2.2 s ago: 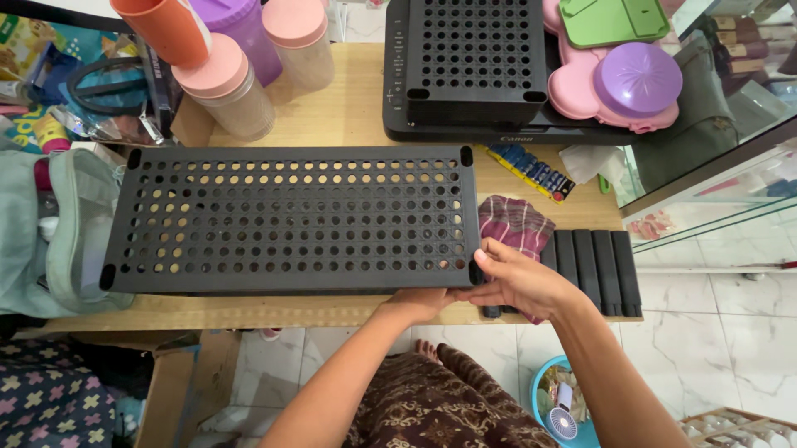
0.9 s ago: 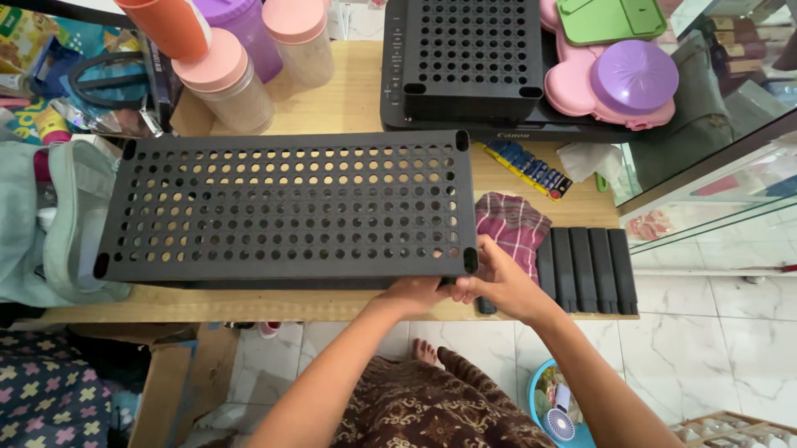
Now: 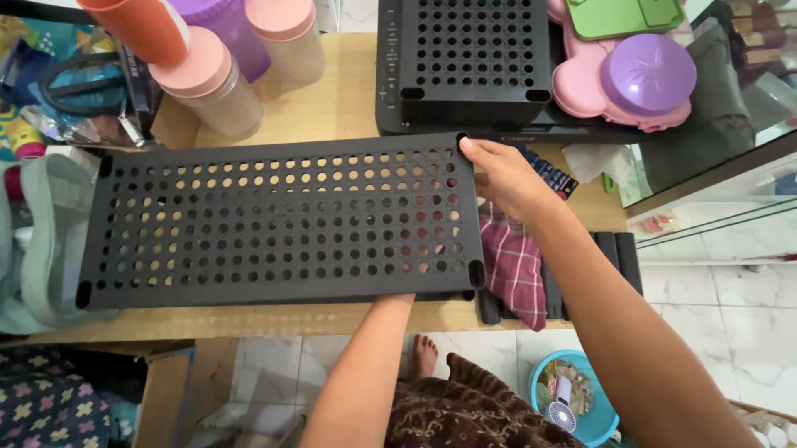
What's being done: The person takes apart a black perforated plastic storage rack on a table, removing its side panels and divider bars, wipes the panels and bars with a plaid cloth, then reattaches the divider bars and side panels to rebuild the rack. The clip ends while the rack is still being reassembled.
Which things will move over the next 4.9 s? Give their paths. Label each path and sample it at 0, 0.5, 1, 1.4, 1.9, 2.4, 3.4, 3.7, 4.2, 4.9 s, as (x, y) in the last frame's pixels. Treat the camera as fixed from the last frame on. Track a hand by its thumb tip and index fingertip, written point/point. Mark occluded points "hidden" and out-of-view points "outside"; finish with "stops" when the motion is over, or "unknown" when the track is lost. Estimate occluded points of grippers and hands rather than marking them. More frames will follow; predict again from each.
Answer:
black perforated panel: (284, 221) (280, 223) (277, 223) (290, 224) (272, 231) (310, 229) (276, 225) (279, 222) (307, 220) (306, 216)
left hand: (434, 227)/(425, 209) (443, 226)/(435, 209) (444, 228)/(437, 215) (415, 240)/(410, 228) (301, 294)/(307, 291) (88, 289)/(120, 272) (108, 277)/(145, 251) (127, 270)/(160, 250) (104, 194)/(149, 194) (120, 183)/(155, 185)
right hand: (467, 142)/(452, 146) (462, 152)/(455, 138) (458, 152)/(452, 139) (451, 156)/(459, 137) (374, 136)/(398, 84) (58, 296)/(42, 271) (64, 324)/(81, 288) (37, 299)/(42, 256) (187, 147)/(229, 146) (187, 149)/(234, 163)

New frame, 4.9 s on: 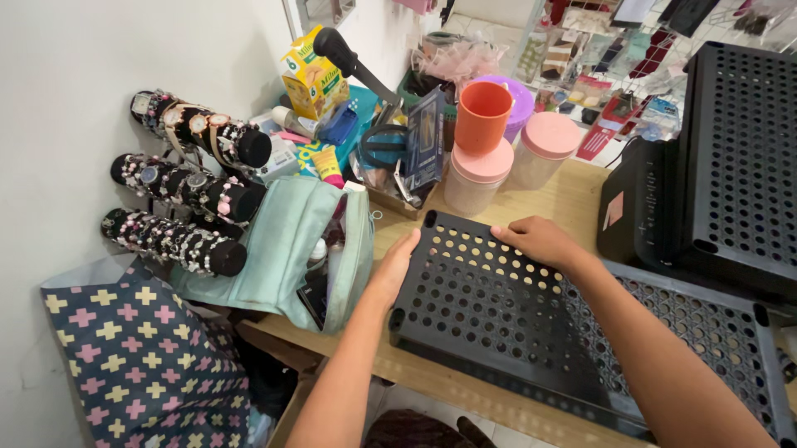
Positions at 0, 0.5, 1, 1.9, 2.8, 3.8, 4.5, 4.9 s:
black perforated panel: (579, 321) (579, 324) (583, 320) (628, 302) (667, 174) outside (796, 129) (793, 137)
left hand: (413, 234)/(430, 242) (420, 219)/(436, 212) (424, 215)/(436, 216) (426, 217)/(449, 231) (479, 188)/(502, 178) (749, 155)/(741, 150) (695, 168)/(685, 160) (695, 168)/(687, 162)
right hand: (496, 231)/(511, 250) (496, 230)/(509, 249) (504, 225)/(516, 245) (502, 211)/(519, 223) (728, 218)/(777, 213) outside outside outside

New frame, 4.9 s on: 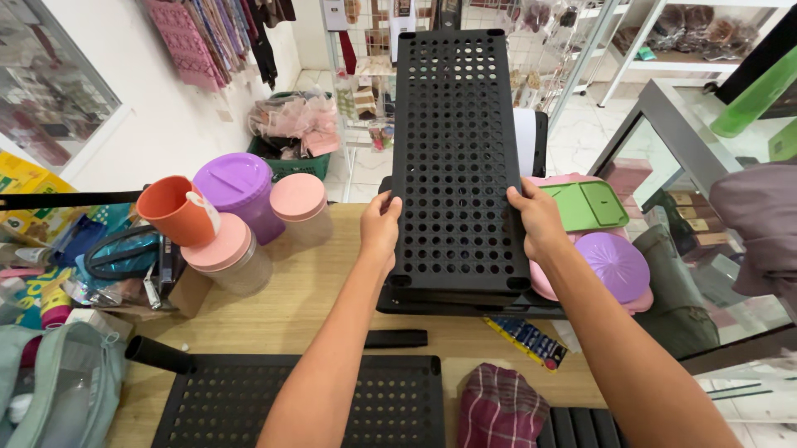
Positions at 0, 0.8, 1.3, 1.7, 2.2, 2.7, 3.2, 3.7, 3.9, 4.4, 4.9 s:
black perforated panel: (457, 154) (455, 161) (456, 164) (457, 164) (457, 165) (455, 165) (459, 167) stops
left hand: (398, 199)/(397, 192) (398, 204)/(400, 198) (399, 205)/(398, 201) (399, 204)/(399, 200) (400, 204)/(398, 200) (399, 208)/(399, 207) (414, 218)/(402, 208) (414, 218)/(405, 206) (412, 221)/(398, 209) (400, 186)/(405, 195) (403, 185)/(397, 186)
right hand: (509, 188)/(500, 177) (501, 195)/(498, 188) (499, 197)/(498, 189) (498, 195)/(500, 190) (494, 197)/(502, 192) (494, 203)/(505, 195) (503, 221)/(501, 227) (499, 221)/(502, 223) (498, 221)/(502, 223) (513, 186)/(492, 196) (494, 184)/(500, 193)

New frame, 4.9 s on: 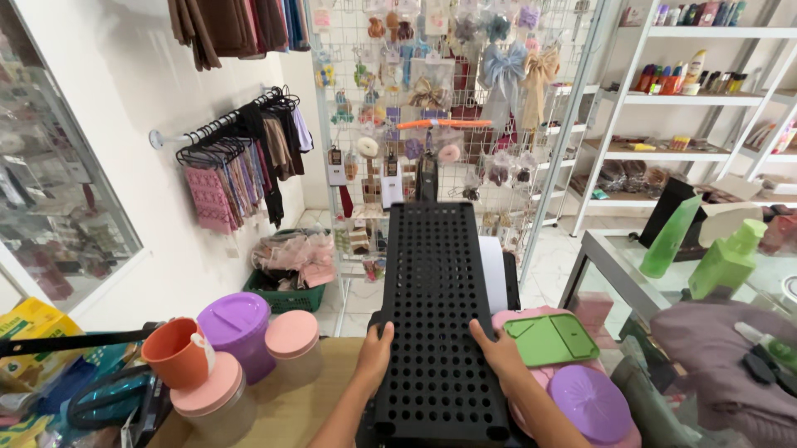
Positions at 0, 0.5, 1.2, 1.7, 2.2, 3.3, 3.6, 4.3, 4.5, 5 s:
black perforated panel: (437, 311) (445, 285) (435, 267) (438, 270) (441, 309) (436, 305) (442, 306) (440, 316) stops
left hand: (390, 325)/(384, 324) (382, 301)/(381, 296) (369, 251)/(363, 232) (374, 239)/(362, 214) (359, 191)/(351, 159) (350, 153)/(367, 144) (354, 158)/(373, 143) (354, 161)/(371, 148) (339, 147)/(369, 145) (364, 155)/(370, 156)
right hand: (473, 324)/(481, 331) (484, 320)/(502, 306) (473, 328)/(500, 292) (467, 337)/(500, 288) (520, 237)/(526, 205) (547, 152)/(516, 140) (550, 164)/(525, 139) (540, 160)/(523, 149) (530, 161)/(516, 148) (508, 176)/(517, 151)

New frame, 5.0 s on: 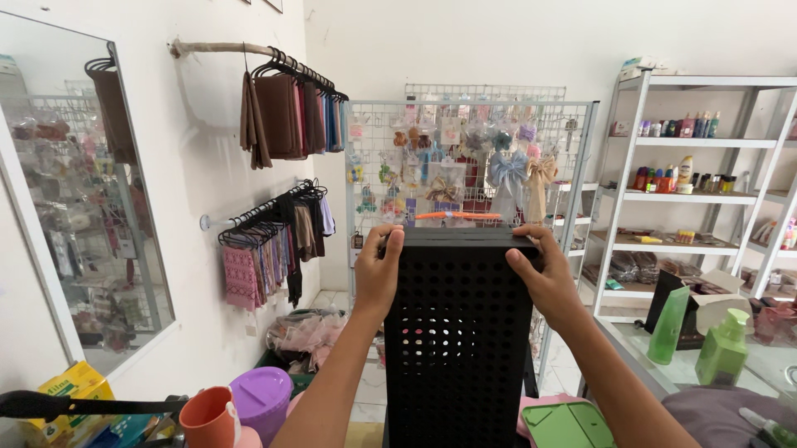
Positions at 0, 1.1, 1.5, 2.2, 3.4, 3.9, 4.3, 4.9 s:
black perforated panel: (457, 363) (460, 363) (456, 342) (448, 379) (451, 386) (454, 416) stops
stack of black perforated panels: (461, 234) (463, 225) (461, 207) hidden outside stops
left hand: (399, 233)/(401, 233) (407, 376)/(400, 332) (405, 390)/(397, 358) (403, 368)/(402, 393) (410, 407)/(388, 398) outside outside outside
right hand: (509, 253)/(515, 234) (504, 371)/(506, 333) (494, 409)/(498, 381) (487, 386)/(477, 406) (495, 412)/(495, 410) outside outside outside

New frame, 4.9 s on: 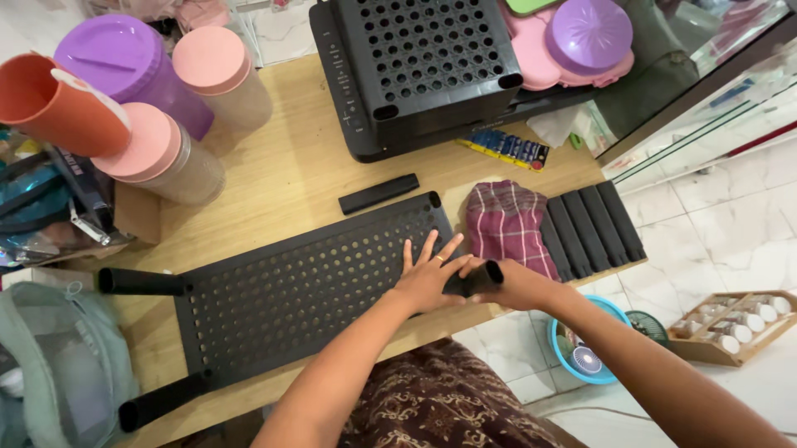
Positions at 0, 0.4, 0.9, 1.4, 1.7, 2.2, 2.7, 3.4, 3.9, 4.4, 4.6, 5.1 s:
black divider bar: (379, 194) (379, 194) (379, 194) (364, 189) (346, 186) (363, 255) (356, 263) stops
black divider bar: (481, 277) (438, 247) (401, 250) (395, 257) stops
black divider bar: (143, 283) (143, 283) (143, 283) (143, 283) (143, 283) (143, 283) (143, 283) (140, 269) (178, 235) (348, 268) (345, 274) (329, 286)
left hand: (463, 308)/(469, 259) (394, 257)/(385, 233) (383, 247)/(363, 219) (336, 251)/(308, 225) (339, 253)/(311, 227) (341, 255)/(314, 228) (280, 294)/(234, 272) (262, 299)/(207, 282) (266, 300)/(200, 284) (275, 298)/(222, 279) (278, 297)/(245, 278) (207, 395)/(172, 405)
right hand: (475, 303)/(465, 276) (431, 279)/(448, 243) (396, 277)/(417, 233) (379, 196)/(369, 182) (364, 197)/(357, 180) (358, 262)/(360, 209) (309, 267)/(313, 228) (147, 294)/(150, 264) (171, 272)/(199, 244) (342, 290)/(371, 242) (336, 293)/(361, 233) (201, 360)/(195, 329)

